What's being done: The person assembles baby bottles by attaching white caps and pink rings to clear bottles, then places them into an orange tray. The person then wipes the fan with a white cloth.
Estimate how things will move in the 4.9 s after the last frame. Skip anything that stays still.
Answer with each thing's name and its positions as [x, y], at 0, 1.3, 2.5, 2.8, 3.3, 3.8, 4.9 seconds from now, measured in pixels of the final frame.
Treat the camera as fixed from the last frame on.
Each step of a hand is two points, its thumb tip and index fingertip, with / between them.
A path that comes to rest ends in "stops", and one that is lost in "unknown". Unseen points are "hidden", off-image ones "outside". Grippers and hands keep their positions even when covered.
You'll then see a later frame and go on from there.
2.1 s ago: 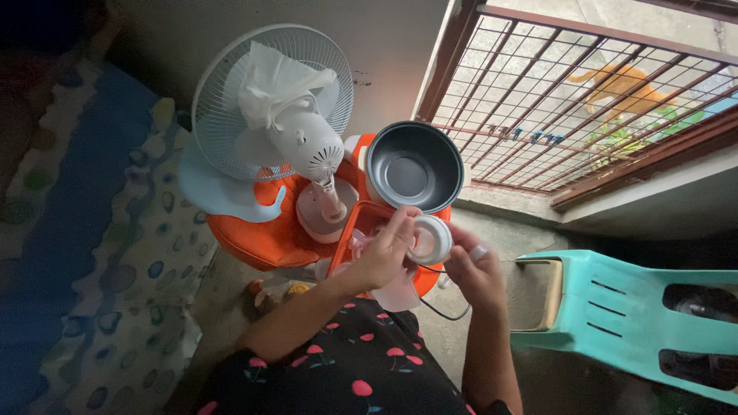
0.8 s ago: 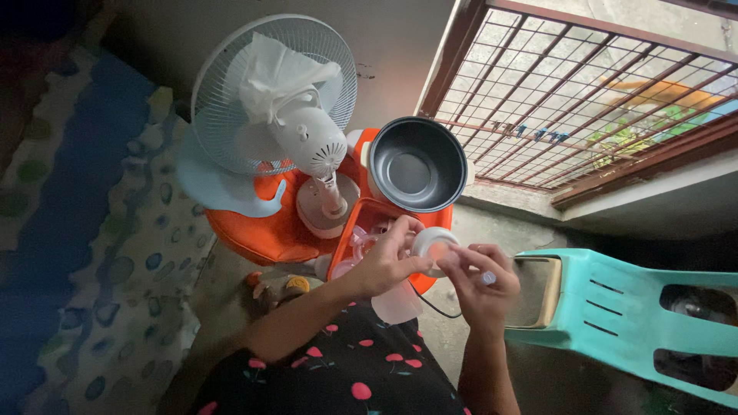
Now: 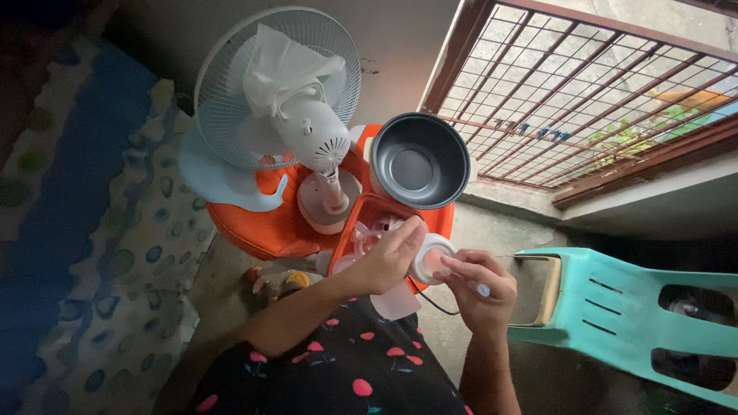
white bottle ring with nipple: [434, 258] [439, 236] [449, 219] [446, 225] [442, 224] [444, 228] [433, 228]
frosted dome bottle cap: [394, 301] [398, 281] [406, 267] hidden hidden hidden [400, 265]
small translucent plastic tongs: [481, 288] [480, 277] [457, 242] [461, 252] [459, 249] [459, 247] [437, 269]
left hand: [422, 232]/[421, 244] [427, 224]/[438, 224] [434, 226]/[432, 218] [444, 243]/[440, 222] [439, 234]/[437, 214] [439, 243]/[441, 219] [437, 221]/[435, 222]
right hand: [436, 276]/[444, 260] [452, 252]/[458, 248] [450, 237]/[451, 240] [454, 236]/[451, 239] [444, 234]/[438, 246] [450, 242]/[436, 247] [428, 247]/[444, 268]

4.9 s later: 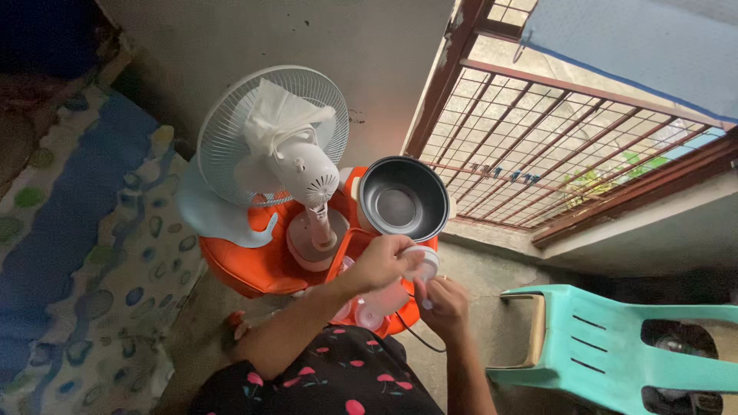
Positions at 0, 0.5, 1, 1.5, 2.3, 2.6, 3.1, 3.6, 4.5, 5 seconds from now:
white bottle ring with nipple: [420, 261] [400, 223] [416, 249] [415, 276] [370, 236] [359, 235] [367, 246] [365, 248] stops
frosted dome bottle cap: [390, 297] [401, 272] [418, 264] [417, 277] [370, 234] [359, 233] [367, 245] [365, 247] stops
small translucent plastic tongs: [426, 300] [427, 298] [437, 293] hidden hidden hidden [427, 275] [440, 285] [444, 289] [449, 294]
clear plastic bottle cap: hidden hidden hidden hidden [388, 269] [395, 268] [412, 261] [421, 269] [427, 273] [429, 275]
white bottle screw ring: hidden hidden hidden hidden hidden hidden [387, 264] [387, 264] [398, 256] [384, 239]
left hand: [423, 254]/[421, 256] [388, 214]/[397, 228] [409, 240]/[421, 246] [423, 286]/[420, 276] [378, 244]/[372, 217] [376, 253]/[361, 220] [370, 256]/[373, 233] [375, 253]/[375, 246] [395, 260]/[390, 253] [384, 232]/[382, 233]
right hand: [416, 279]/[431, 299] [395, 296]/[423, 264] [408, 281]/[430, 245] [402, 289]/[425, 257] [409, 270]/[425, 245] [400, 285]/[412, 256] [417, 275]/[421, 268] [425, 281]/[429, 274] [432, 284]/[437, 280] [439, 287]/[441, 285]

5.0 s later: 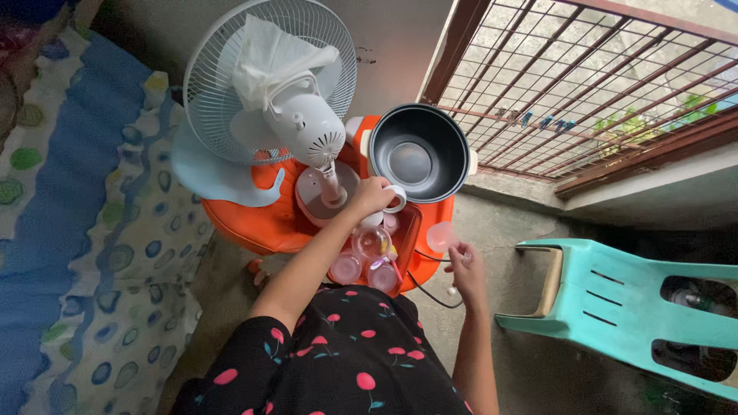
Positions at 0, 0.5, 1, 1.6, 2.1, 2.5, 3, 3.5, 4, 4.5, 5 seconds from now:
small translucent plastic tongs: [460, 256] [454, 251] hidden hidden hidden hidden hidden [455, 232] [449, 235] stops
clear plastic bottle cap: [441, 236] [442, 226] [420, 214] [372, 188] [369, 195] [369, 202] [366, 201] [364, 191] [374, 201] [370, 207] [370, 207]
white bottle screw ring: [393, 198] [399, 212] [385, 232] [365, 220] [357, 226] [353, 230] [350, 230] [349, 220] [351, 217] [352, 214] hidden
pink bottle top: hidden hidden hidden hidden hidden hidden [413, 211] [445, 213] [436, 217] [436, 216] [430, 214]
left hand: [393, 190]/[391, 191] [404, 194]/[406, 197] [412, 198]/[415, 207] [381, 195]/[375, 174] [381, 200]/[373, 177] [379, 212]/[377, 191] [373, 212]/[370, 193] [374, 194]/[358, 183] [377, 215]/[377, 189] [374, 184]/[371, 180] [358, 222]/[356, 221]
right hand: [451, 249]/[453, 246] [460, 236]/[452, 238] [439, 218]/[432, 228] [400, 233]/[390, 210] [389, 235]/[392, 219] [395, 236]/[392, 219] [411, 231]/[427, 210] [434, 225]/[458, 220] [424, 230]/[447, 224] [426, 231]/[451, 221] [420, 232]/[444, 217]

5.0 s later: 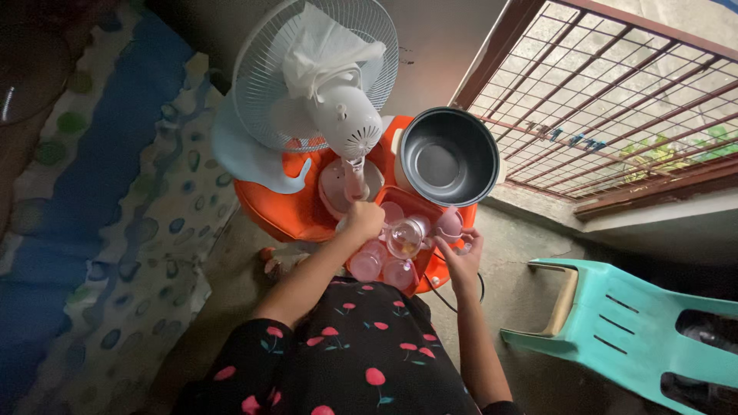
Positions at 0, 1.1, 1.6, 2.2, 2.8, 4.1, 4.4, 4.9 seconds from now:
small translucent plastic tongs: [466, 247] [444, 241] [452, 235] [460, 235] [469, 235] [496, 255] [476, 261] [486, 254]
white bottle screw ring: hidden hidden hidden [362, 231] [397, 227] [426, 210] [431, 217] [442, 226]
pink bottle top: [450, 224] [424, 224] [435, 220] [420, 223] [422, 231] hidden hidden hidden
clear silicone nipple: hidden hidden hidden [389, 208] [438, 217] [470, 220] [471, 221] [445, 228]
left hand: [375, 223]/[373, 221] [371, 227]/[375, 224] [379, 219]/[376, 217] [383, 193]/[379, 195] [404, 195]/[415, 199] [424, 235]/[427, 185] [430, 246]/[431, 195] [436, 253]/[444, 198]
right hand: [438, 241]/[463, 229] [419, 239]/[435, 218] [438, 225]/[440, 227] [415, 242]/[439, 220] [452, 223]/[442, 223] [474, 241]/[465, 226] [477, 237]/[468, 226] [469, 236]/[452, 231]

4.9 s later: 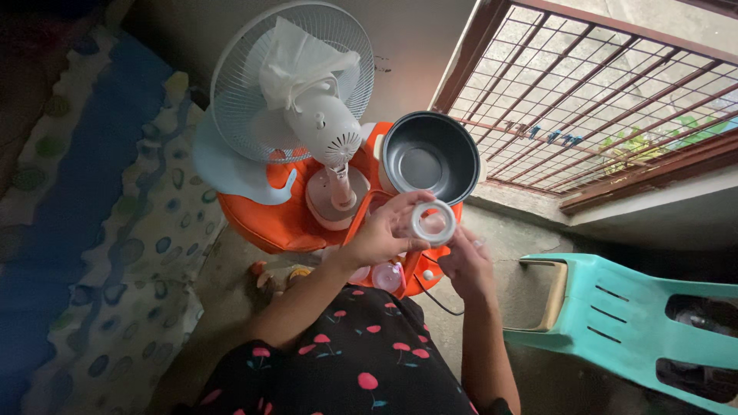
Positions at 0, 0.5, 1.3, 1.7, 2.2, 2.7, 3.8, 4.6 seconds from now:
small translucent plastic tongs: [477, 248] hidden hidden [475, 254] [472, 250] [466, 263] [469, 265] [472, 272]
left hand: [428, 249]/[432, 195] [433, 255]/[439, 206] [431, 258]/[434, 205] [434, 256]/[431, 206] [436, 252]/[423, 206] [424, 223]/[430, 208] [421, 223]/[431, 215] [423, 233]/[429, 209]
right hand: [459, 231]/[443, 228] [475, 223]/[444, 225] [455, 236]/[439, 228] [451, 249]/[438, 229] [432, 245]/[453, 211] [429, 251]/[447, 223] [441, 245]/[443, 239] [446, 247]/[452, 248]

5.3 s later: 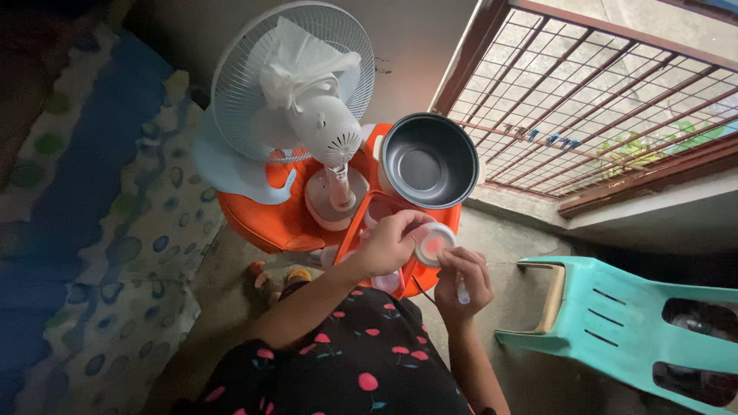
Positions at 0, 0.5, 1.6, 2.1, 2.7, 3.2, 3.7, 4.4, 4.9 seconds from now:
small translucent plastic tongs: [461, 289] [459, 309] [447, 273] [453, 258] [448, 253] [443, 258] [440, 258] [438, 234] [438, 231]
white bottle screw ring: [434, 244] [435, 250] [437, 230] [441, 227] [430, 221] [425, 228] [425, 225] [415, 206] [409, 205]
clear silicone nipple: [434, 247] [434, 252] [434, 236] [438, 234] [428, 224] [424, 230] [424, 227] [415, 218] [409, 215]
left hand: [427, 230]/[431, 223] [426, 230]/[440, 238] [441, 231]/[433, 214] [443, 228]/[444, 213] [425, 205]/[431, 211] [415, 207]/[425, 219] [418, 208]/[423, 213] [411, 206]/[418, 195] [403, 200]/[408, 202]
right hand: [446, 254]/[446, 257] [443, 260]/[445, 266] [445, 241]/[445, 261] [438, 243]/[446, 253] [433, 227]/[441, 245] [429, 232]/[442, 252] [429, 230]/[442, 250] [408, 227]/[431, 231] [404, 225]/[417, 203]

